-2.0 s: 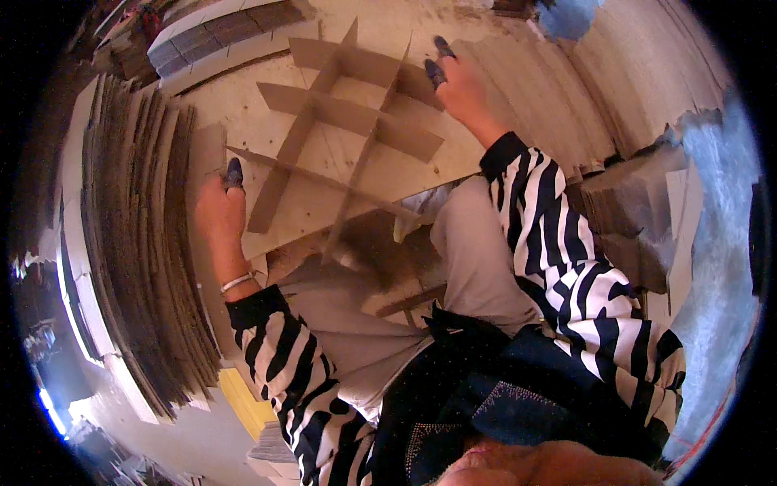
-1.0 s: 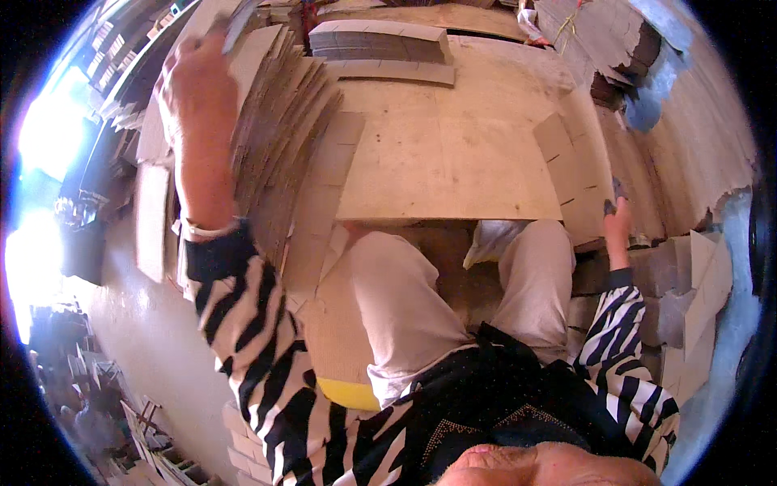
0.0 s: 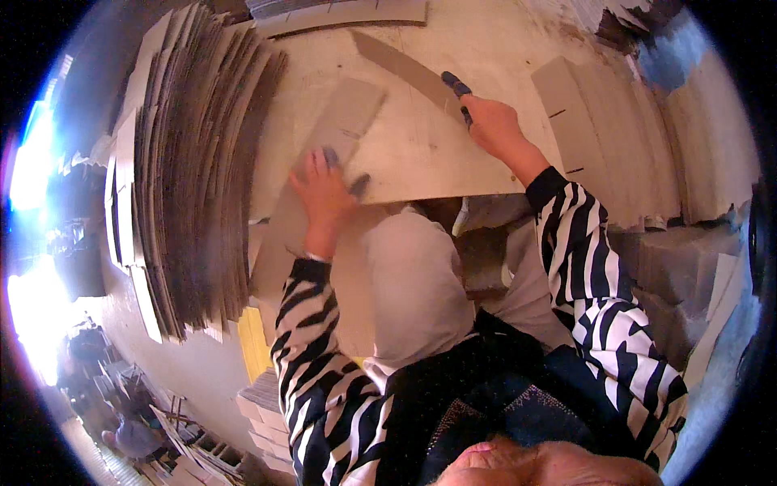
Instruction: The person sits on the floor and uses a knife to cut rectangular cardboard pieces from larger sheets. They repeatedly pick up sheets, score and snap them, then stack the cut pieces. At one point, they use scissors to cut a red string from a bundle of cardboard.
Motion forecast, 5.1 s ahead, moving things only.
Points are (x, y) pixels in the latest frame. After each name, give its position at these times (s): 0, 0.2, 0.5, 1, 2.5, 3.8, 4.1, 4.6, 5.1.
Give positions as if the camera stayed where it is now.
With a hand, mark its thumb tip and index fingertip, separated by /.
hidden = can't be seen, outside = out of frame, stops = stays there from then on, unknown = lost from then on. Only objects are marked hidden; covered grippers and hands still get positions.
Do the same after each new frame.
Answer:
short slotted cardboard strip: (415, 77) (413, 69) (403, 60) (367, 76) (388, 95) (407, 110) (454, 72) (460, 79) (459, 57)
long slotted cardboard strip: (316, 176) (343, 194) (310, 157) (374, 158) (405, 170) (417, 160) (431, 154) (430, 150) (421, 136)
long slotted cardboard strip: hidden hidden hidden (332, 142) (306, 153) (347, 141) (384, 128) (391, 120) (375, 107)
short slotted cardboard strip: hidden hidden hidden hidden hidden hidden (560, 124) (554, 118) (548, 74)
long slotted cardboard strip: hidden hidden hidden hidden hidden hidden (309, 158) (267, 174) (267, 174)
left hand: (348, 187)/(330, 168) (366, 210)/(363, 191) (331, 169)/(329, 160) (358, 140)/(368, 130) (308, 159)/(308, 143) (332, 122)/(337, 115) (330, 148)/(321, 128) (307, 202)/(308, 177) (332, 163)/(331, 153)
right hand: (472, 117)/(467, 106) (473, 112)/(464, 100) (465, 105)/(458, 93) (436, 122)/(425, 113) (455, 134)/(442, 123) (465, 130)/(451, 121) (493, 107)/(485, 95) (587, 173)/(602, 150) (593, 112)/(598, 103)

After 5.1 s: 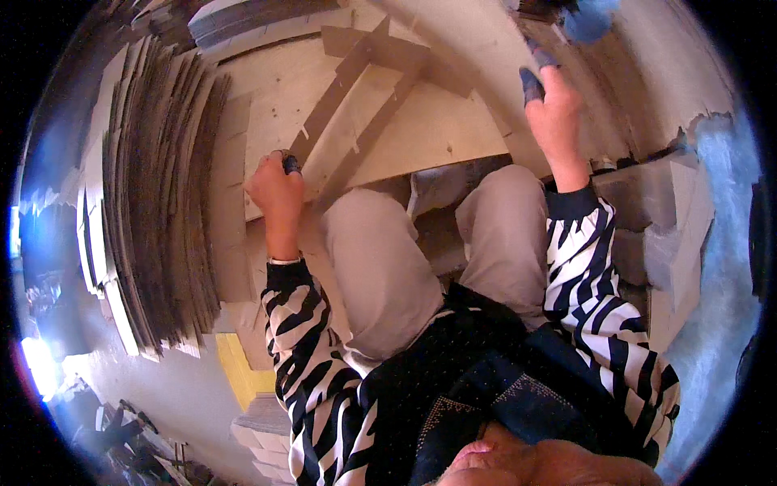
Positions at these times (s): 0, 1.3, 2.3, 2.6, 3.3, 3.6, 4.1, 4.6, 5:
short slotted cardboard strip: (398, 53) (403, 40) (398, 39) (407, 36) (411, 44) (413, 47) (416, 52) (399, 44) (357, 24)
long slotted cardboard strip: (370, 134) (364, 151) (370, 161) (372, 158) (378, 128) (379, 132) (382, 124) (399, 129) hidden
long slotted cardboard strip: (324, 112) (314, 123) (314, 128) (320, 118) (332, 94) (329, 101) (329, 95) (370, 96) (343, 140)
short slotted cardboard strip: (480, 51) (382, 62) (382, 62) (382, 62) (402, 36) (393, 62) (382, 84) (394, 91) hidden
short slotted cardboard strip: (495, 67) (340, 130) (341, 136) (347, 134) (343, 168) (342, 170) (348, 162) (366, 168) hidden
left hand: (289, 171)/(288, 161) (299, 151)/(291, 142) (293, 157)/(287, 148) (298, 153)/(296, 146) (307, 123)/(303, 119) (307, 122)/(304, 118) (306, 117)/(303, 112) (358, 132)/(352, 118) (322, 120)/(317, 82)
right hand: (529, 78)/(532, 68) (409, 155)/(389, 144) (422, 168)/(407, 159) (415, 168)/(402, 162) (431, 53)/(434, 33) (441, 78)/(440, 62) (437, 115)/(425, 106) (409, 116)/(400, 103) (527, 133)/(536, 109)

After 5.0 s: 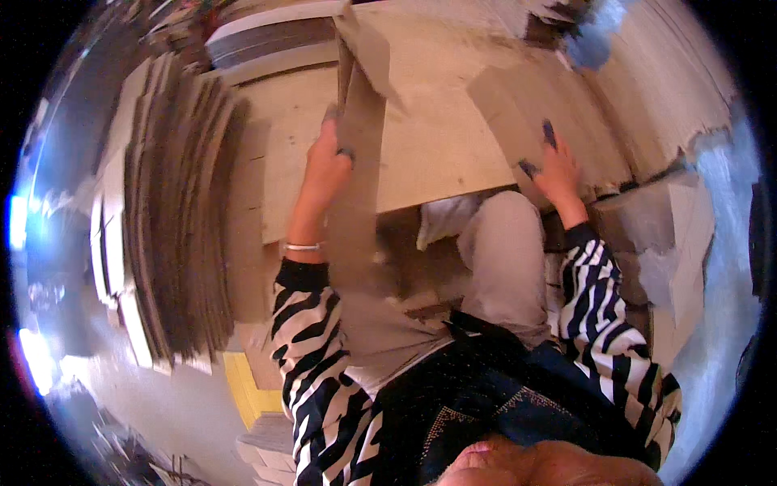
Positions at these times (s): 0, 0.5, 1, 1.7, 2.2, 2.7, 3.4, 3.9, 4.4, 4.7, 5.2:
long slotted cardboard strip: (354, 170) (75, 169) hidden hidden hidden hidden hidden hidden hidden hidden hidden
short slotted cardboard strip: (512, 128) (528, 95) (393, 97) (335, 120) (313, 125) (345, 135) (305, 144) (323, 145) (331, 142) (377, 102) (412, 95)
long slotted cardboard strip: (248, 219) (248, 219) (248, 219) (297, 228) (321, 205) (353, 220) (345, 225) (354, 212) (356, 199) (370, 188) (382, 180)
long slotted cardboard strip: hidden hidden hidden (232, 228) (232, 228) (232, 228) (266, 220) (293, 193) (308, 193) (335, 173) (338, 168)
short slotted cardboard strip: hidden hidden hidden (499, 140) (499, 140) (499, 140) (499, 140) (499, 140) (499, 140) (499, 140) (519, 139)
left hand: (335, 150)/(330, 112) (88, 203)/(89, 158) (192, 198)/(183, 172) (302, 242)/(297, 230) (321, 188)/(324, 189) (330, 190)/(329, 178) (276, 238)/(271, 225) (279, 190)/(284, 183) (291, 184)/(296, 178) (305, 208)/(296, 178) (305, 237)/(289, 220)
right hand: (528, 160)/(537, 137) (570, 150)/(571, 138) (453, 126)/(454, 116) (400, 154)/(391, 145) (388, 157)/(375, 151) (408, 159)/(394, 142) (390, 173)/(371, 161) (387, 165)/(369, 158) (393, 161)/(377, 154) (419, 128)/(409, 117) (554, 184)/(560, 161)

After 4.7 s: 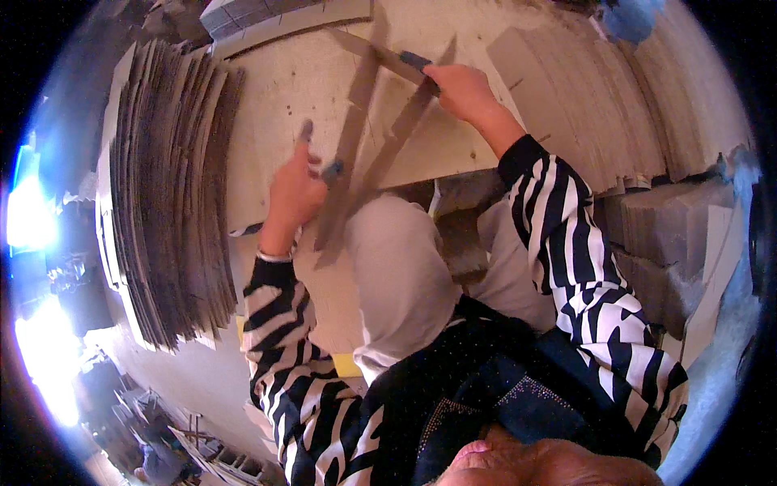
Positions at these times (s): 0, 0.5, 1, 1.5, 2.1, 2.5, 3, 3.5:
short slotted cardboard strip: (395, 61) (433, 54) (436, 40) (438, 41) (445, 44) (441, 46) (387, 30) (426, 50)
long slotted cardboard strip: (388, 148) (401, 140) (366, 148) (378, 142) (400, 127) (414, 125) (410, 124) (396, 142)
long slotted cardboard strip: (351, 134) (353, 128) (330, 133) (323, 123) (341, 108) (358, 92) (352, 92) (343, 102)
short slotted cardboard strip: (524, 103) (546, 106) (355, 80) (354, 111) (366, 129) (376, 139) (358, 164) (356, 164)
short slotted cardboard strip: hidden hidden hidden hidden (537, 106) (543, 103) (458, 45) (405, 85)
left hand: (321, 168)/(312, 139) (320, 197)/(305, 180) (311, 158)/(306, 146) (310, 141)/(307, 134) (363, 176)/(362, 164) (327, 112)/(311, 95) (322, 119)/(318, 114) (323, 118)/(321, 114)
right hand: (440, 88)/(429, 76) (581, 157)/(588, 133) (422, 115)/(417, 83) (417, 118)/(391, 100) (427, 157)/(407, 142) (555, 142)/(567, 120) (522, 58)/(520, 47) (468, 102)/(461, 94)

